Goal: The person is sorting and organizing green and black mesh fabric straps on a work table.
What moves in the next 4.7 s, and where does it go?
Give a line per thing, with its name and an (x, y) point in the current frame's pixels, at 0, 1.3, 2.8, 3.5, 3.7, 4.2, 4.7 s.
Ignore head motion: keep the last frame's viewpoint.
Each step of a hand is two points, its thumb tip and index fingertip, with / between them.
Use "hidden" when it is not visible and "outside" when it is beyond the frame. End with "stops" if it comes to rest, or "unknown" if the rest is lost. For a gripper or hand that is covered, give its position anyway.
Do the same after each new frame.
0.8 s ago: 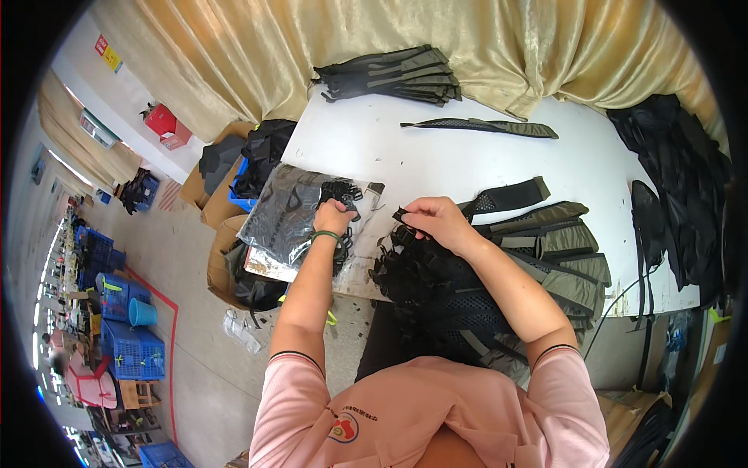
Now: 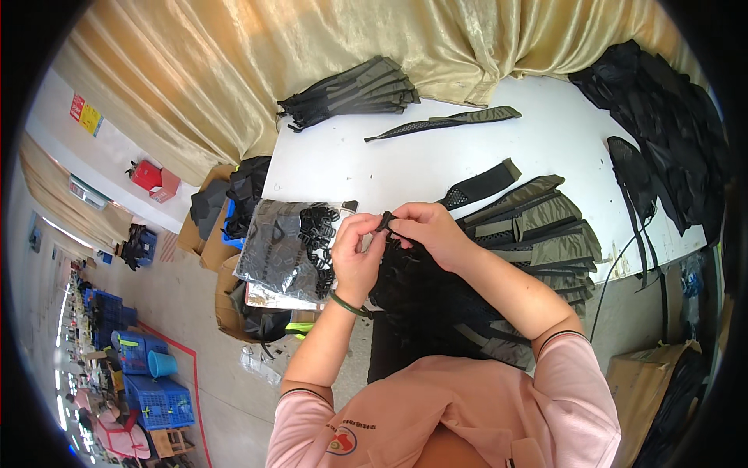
green and black mesh strap: (444, 121) (444, 121) (444, 121) (444, 121) (447, 123) (447, 136) (474, 151)
green and black mesh strap: (479, 227) (485, 232) (495, 229) hidden hidden hidden hidden
small black plastic buckle: (385, 221) (399, 224) (422, 240) hidden hidden hidden hidden
left hand: (384, 234)/(379, 223) (390, 224)/(392, 221) (434, 262)/(416, 234) (373, 245)/(365, 233) (349, 228)/(341, 222) (381, 177)/(373, 165) (424, 202)/(427, 186)
right hand: (394, 228)/(390, 231) (411, 243)/(405, 237) (430, 236)/(443, 224) (444, 159)/(445, 154) (461, 132)/(456, 121) (468, 141)/(465, 137) (524, 148)/(506, 136)

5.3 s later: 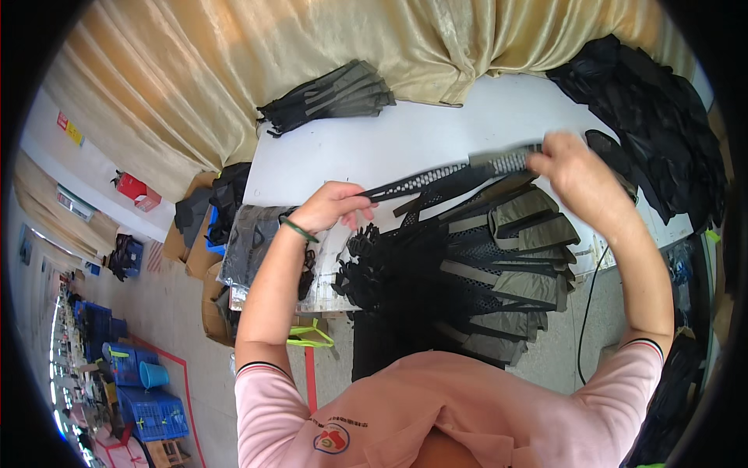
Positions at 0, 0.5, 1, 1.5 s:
green and black mesh strap: (458, 174) (438, 230) (421, 223) (433, 228)
small black plastic buckle: hidden hidden (313, 253) (296, 245)
left hand: (370, 204)/(376, 210) (324, 224)/(327, 231) (318, 260)/(311, 250) (306, 247)/(299, 245)
right hand: (554, 178)/(542, 172) (371, 253)/(361, 241) (366, 247)/(358, 241) (365, 251)/(360, 249)

